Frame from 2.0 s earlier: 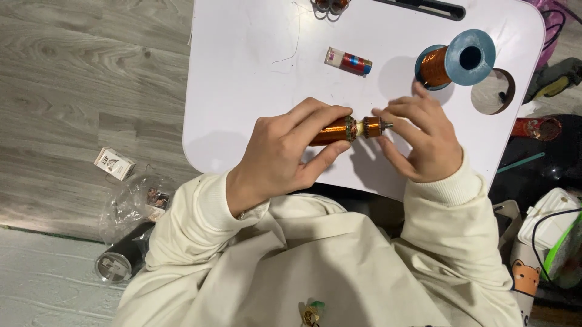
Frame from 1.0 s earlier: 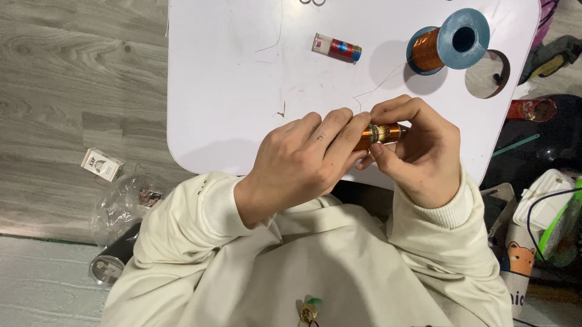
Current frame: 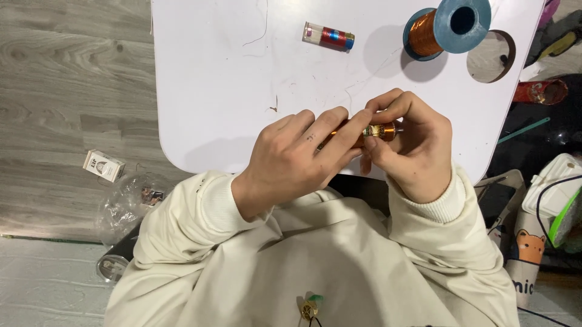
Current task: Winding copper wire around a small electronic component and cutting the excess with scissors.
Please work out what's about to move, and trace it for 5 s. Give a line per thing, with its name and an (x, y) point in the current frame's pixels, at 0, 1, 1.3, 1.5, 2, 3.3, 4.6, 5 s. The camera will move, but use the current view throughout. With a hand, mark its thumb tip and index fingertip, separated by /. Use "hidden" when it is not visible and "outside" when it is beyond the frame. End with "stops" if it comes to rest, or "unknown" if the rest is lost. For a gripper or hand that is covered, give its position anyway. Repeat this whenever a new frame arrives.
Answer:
copper-wound cylindrical component: (358, 135) (352, 132) (345, 109) (344, 102) (353, 99) (350, 112) (359, 126) (359, 125)
left hand: (366, 142)/(370, 109) (359, 144)/(353, 113) (340, 120)/(345, 98) (338, 106)/(353, 89) (345, 101)/(359, 98) (353, 115)/(339, 131) (364, 138)/(354, 113) (362, 135)/(354, 111)
right hand: (362, 137)/(376, 127) (376, 120)/(370, 117) (376, 119)/(360, 110) (364, 118)/(360, 115) (374, 117)/(367, 118) (373, 106)/(368, 113) (376, 107)/(376, 111) (375, 102)/(376, 108)

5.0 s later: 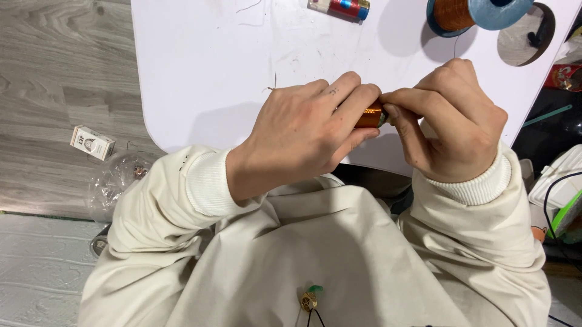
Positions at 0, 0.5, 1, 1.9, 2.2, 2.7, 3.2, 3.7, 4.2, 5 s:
copper-wound cylindrical component: (371, 115) (371, 113) (365, 105) (369, 101) (367, 104) (362, 107) (362, 104) (346, 91) (344, 87) (343, 111)
left hand: (374, 127)/(367, 98) (380, 118)/(363, 92) (374, 116)/(352, 87) (370, 107)/(359, 90) (362, 116)/(360, 91) (357, 115)/(353, 97) (358, 108)/(352, 95) (351, 105)/(341, 85) (348, 100)/(346, 81) (342, 111)/(345, 103)
right hand: (392, 89)/(393, 96) (391, 90)/(389, 92) (382, 87)/(382, 89) (383, 89)/(385, 90) (381, 92)/(385, 91) (376, 96)/(377, 95) (371, 96)/(376, 95) (357, 97)/(361, 97) (354, 84)/(353, 80) (382, 98)/(387, 91)

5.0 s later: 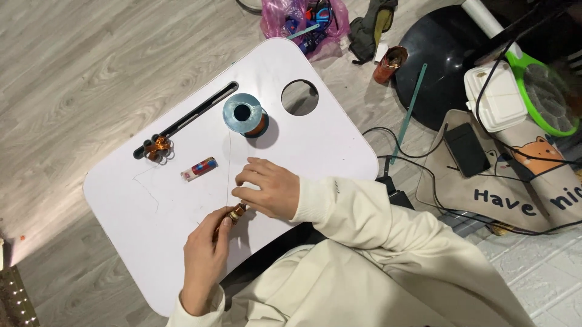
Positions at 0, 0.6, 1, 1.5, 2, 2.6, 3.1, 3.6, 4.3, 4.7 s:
copper-wound cylindrical component: (232, 217) (225, 221) (232, 222) (234, 219) (219, 214) stops
blue-handled scissors: hidden hidden hidden (322, 35) (359, 32) (391, 72) (387, 72) (417, 103) (471, 131) (336, 137)
left hand: (225, 220)/(234, 211) (222, 223)/(230, 216) (230, 219)/(236, 215) (233, 216)/(238, 215) (214, 215)/(225, 212) stops
right hand: (239, 196)/(236, 192) (345, 30)/(336, 27) (342, 14)/(338, 12) (334, 35)/(330, 35) (355, 23)/(362, 26) (392, 80)/(388, 79) (399, 95)/(379, 88) (427, 147)/(385, 117) (480, 149)/(411, 153) (325, 177)/(322, 159)

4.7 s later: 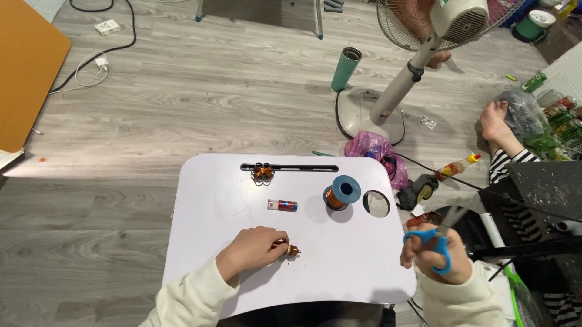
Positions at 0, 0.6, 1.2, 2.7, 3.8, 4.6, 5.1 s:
copper-wound cylindrical component: (283, 247) (285, 247) (287, 241) (292, 244) (294, 243) (309, 258) (316, 262)
blue-handled scissors: (440, 236) (347, 270) (330, 264) (321, 266) (361, 240) (342, 233) (342, 233)
left hand: (283, 244)/(283, 250) (286, 244)/(285, 246) (287, 245)/(288, 238) (293, 249)/(291, 239) (295, 246)/(297, 234) (314, 265)/(313, 246) (320, 269)/(318, 251)
right hand: (421, 258)/(415, 246) (356, 286)/(342, 292) (326, 281)/(328, 284) (320, 287)/(331, 278) (367, 257)/(379, 243) (320, 253)/(318, 248) (326, 259)/(327, 254)

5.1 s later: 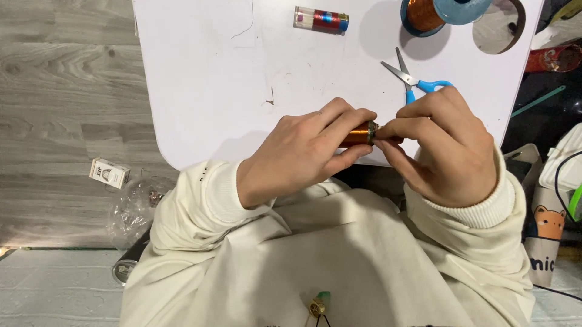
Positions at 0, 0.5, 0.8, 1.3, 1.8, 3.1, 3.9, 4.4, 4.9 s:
copper-wound cylindrical component: (361, 135) (364, 131) (363, 131) (376, 130) (379, 131) (374, 97) (380, 103) stops
left hand: (367, 148)/(370, 119) (368, 141)/(367, 114) (366, 144)/(370, 112) (371, 144)/(381, 116) (374, 144)/(384, 113) (369, 108)/(372, 78) (386, 115)/(374, 85) stops
right hand: (380, 134)/(385, 127) (386, 145)/(385, 138) (406, 140)/(423, 122) (378, 146)/(390, 110) (377, 144)/(391, 113) (379, 106)/(387, 105) (398, 106)/(395, 110) (403, 107)/(393, 117) (396, 110)/(389, 117)

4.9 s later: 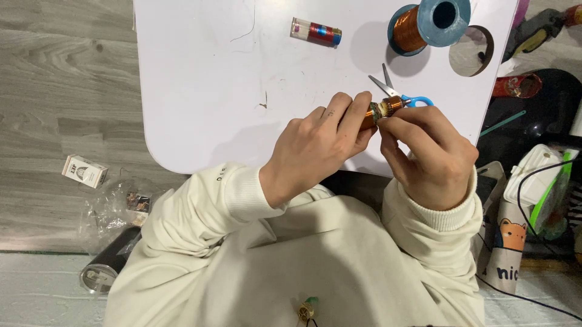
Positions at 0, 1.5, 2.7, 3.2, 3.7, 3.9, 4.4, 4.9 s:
copper-wound cylindrical component: (371, 114) (377, 115) (382, 125) (388, 123) (388, 125) (394, 130) (391, 142) (395, 142)
left hand: (374, 123)/(364, 98) (380, 121)/(372, 96) (382, 138)/(393, 117) (384, 132)/(398, 116) (381, 129)/(404, 118) (382, 131)/(404, 125) (383, 138)/(416, 122) (388, 142)/(417, 121)
right hand: (383, 119)/(377, 124) (389, 125)/(397, 121) (394, 142)/(405, 137) (389, 152)/(401, 137) (389, 154)/(385, 142) (398, 161)/(424, 141) (407, 150)/(406, 136) (389, 155)/(398, 140)

